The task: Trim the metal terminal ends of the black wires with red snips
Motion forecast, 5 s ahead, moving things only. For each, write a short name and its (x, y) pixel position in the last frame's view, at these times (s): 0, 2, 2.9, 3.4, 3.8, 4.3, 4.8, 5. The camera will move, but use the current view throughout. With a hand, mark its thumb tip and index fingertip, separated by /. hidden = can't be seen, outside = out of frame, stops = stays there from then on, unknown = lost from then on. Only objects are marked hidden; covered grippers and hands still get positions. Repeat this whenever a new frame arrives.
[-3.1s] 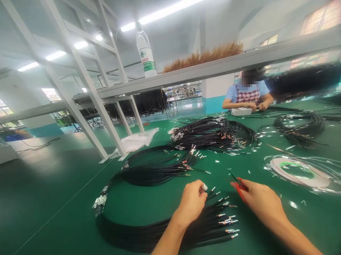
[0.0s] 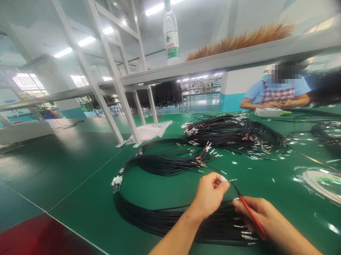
red-handled snips: (247, 207) (255, 206) (256, 188) (245, 192) (241, 195) (240, 194) (243, 191) (244, 191)
black wire with metal terminal: (226, 182) (237, 203) (226, 184) (230, 190) (229, 191) (228, 190) (221, 185) (224, 186)
left hand: (230, 184)/(228, 185) (236, 205)/(239, 208) (227, 187)/(225, 182) (232, 192)/(228, 181) (228, 188)/(227, 179) (227, 188)/(223, 178) (220, 181)/(214, 171) (222, 182)/(216, 171)
right hand: (231, 200)/(244, 218) (235, 206)/(244, 219) (242, 185)/(238, 186) (227, 190)/(232, 200) (225, 193)/(231, 200) (226, 190)/(231, 201) (246, 195)/(250, 197) (248, 195)/(250, 198)

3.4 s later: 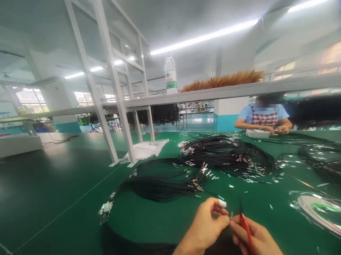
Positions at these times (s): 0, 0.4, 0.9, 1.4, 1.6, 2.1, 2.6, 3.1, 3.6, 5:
red-handled snips: (245, 222) (241, 227) (240, 225) (245, 221) (246, 222) (246, 222) (259, 216) (264, 223) (266, 225) (263, 223)
black wire with metal terminal: (230, 220) (229, 221) (228, 220) (221, 214) (223, 214) (225, 215) hidden hidden hidden hidden
black wire with metal terminal: hidden hidden hidden hidden hidden hidden hidden (228, 216) (236, 218) (236, 221)
left hand: (232, 222)/(227, 208) (227, 218)/(226, 206) (227, 218)/(222, 205) (219, 208)/(212, 196) (221, 210)/(214, 196) (221, 212)/(222, 203) (213, 203)/(214, 199) (224, 219)/(231, 216) (235, 219)/(240, 227) (236, 223)/(237, 228)
right hand: (226, 220)/(233, 232) (225, 224)/(232, 233) (226, 220)/(233, 234) (248, 226)/(252, 230) (249, 227)/(253, 230) (260, 231)/(255, 233) (255, 218)/(261, 228) (245, 214)/(250, 229) (246, 218)/(246, 225) (243, 219)/(247, 228)

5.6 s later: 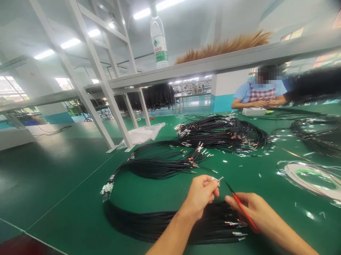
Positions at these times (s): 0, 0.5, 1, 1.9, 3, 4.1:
red-handled snips: (239, 203) (237, 203) (240, 205) (241, 189) (235, 196) (233, 197)
black wire with metal terminal: (218, 181) (220, 182) (221, 184) (224, 187) (221, 192) (226, 196)
left hand: (220, 180)/(218, 187) (221, 182)/(221, 187) (224, 185)/(221, 191) (228, 189)/(227, 186) (223, 191)/(220, 179) (231, 200)/(227, 187)
right hand: (223, 199)/(238, 212) (223, 200)/(236, 216) (224, 203)/(238, 217) (222, 188)/(224, 196) (218, 194)/(225, 201) (216, 195)/(219, 205)

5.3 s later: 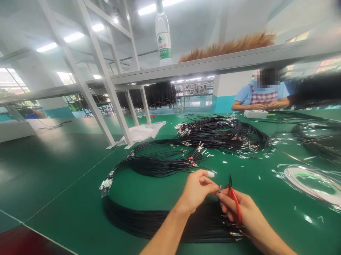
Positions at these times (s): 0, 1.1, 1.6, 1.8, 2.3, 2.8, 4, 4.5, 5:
red-handled snips: (233, 197) (241, 195) (244, 195) (245, 193) (248, 193) (249, 190) (256, 187) (255, 195) (252, 196)
black wire with metal terminal: hidden hidden hidden hidden hidden (215, 195) (228, 187) (228, 189) (226, 190)
left hand: (222, 189)/(216, 178) (218, 191)/(216, 178) (219, 193)/(221, 184) (215, 186)/(216, 180) (216, 204)/(221, 197) (206, 186)/(212, 182) (230, 190)/(232, 194) (226, 188)/(230, 200) (229, 190)/(225, 201)
right hand: (217, 192)/(221, 202) (247, 200)/(251, 208) (262, 202)/(253, 209) (262, 199)/(257, 208) (233, 186)/(243, 201) (236, 185)/(243, 199) (237, 183)/(238, 191) (237, 191)/(236, 194) (234, 191)/(235, 197)

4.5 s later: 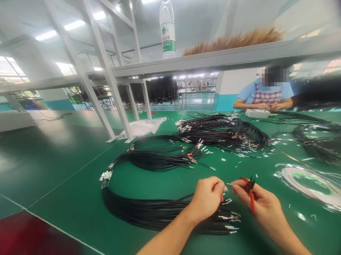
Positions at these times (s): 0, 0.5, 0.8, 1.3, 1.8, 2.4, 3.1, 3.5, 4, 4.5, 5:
red-handled snips: (251, 191) (248, 193) (246, 190) (251, 190) (248, 192) (246, 191) (238, 202) (238, 203) (240, 203) (238, 196) (238, 184)
black wire with metal terminal: (225, 185) (223, 185) (223, 184) (225, 187) (224, 186) (223, 185) (221, 181) (220, 181) (221, 182) (217, 177) (220, 183)
left hand: (223, 184)/(226, 196) (226, 186)/(221, 196) (226, 184)/(224, 194) (225, 188)/(226, 194) (223, 185)/(226, 192) (222, 186)/(224, 197) (221, 184)/(221, 188) (221, 182)/(221, 190) (222, 183)/(222, 192) (220, 176)/(219, 181) (223, 183)/(221, 185)
right hand: (233, 187)/(232, 190) (230, 187)/(231, 192) (229, 187)/(230, 192) (231, 183)/(233, 193) (231, 186)/(233, 191) (230, 186)/(232, 193) (221, 198)/(237, 213) (222, 199)/(236, 214) (223, 200)/(239, 214) (223, 192)/(234, 205) (219, 183)/(223, 193)

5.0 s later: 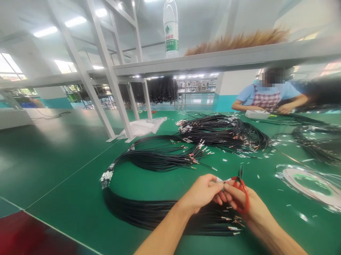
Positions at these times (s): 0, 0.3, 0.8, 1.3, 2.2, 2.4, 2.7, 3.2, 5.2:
red-handled snips: (241, 185) (234, 193) (235, 194) (235, 193) (237, 194) (243, 188) (246, 188) (257, 185) (252, 198)
black wire with metal terminal: (223, 184) (226, 185) (222, 187) (220, 188) (223, 187) (222, 189) (228, 191) (219, 184) (227, 194)
left hand: (226, 184)/(224, 185) (228, 188)/(224, 177) (223, 188)/(222, 178) (222, 188)/(219, 177) (228, 188)/(223, 177) (228, 188)/(224, 175) (233, 195)/(226, 180) (224, 188)/(217, 176) (224, 192)/(226, 182)
right hand: (223, 184)/(226, 193) (220, 191)/(225, 196) (220, 191)/(224, 196) (219, 190)/(221, 195) (220, 190)/(224, 197) (226, 186)/(224, 184) (229, 185)/(229, 191) (241, 179)/(243, 184) (283, 212)/(266, 216)

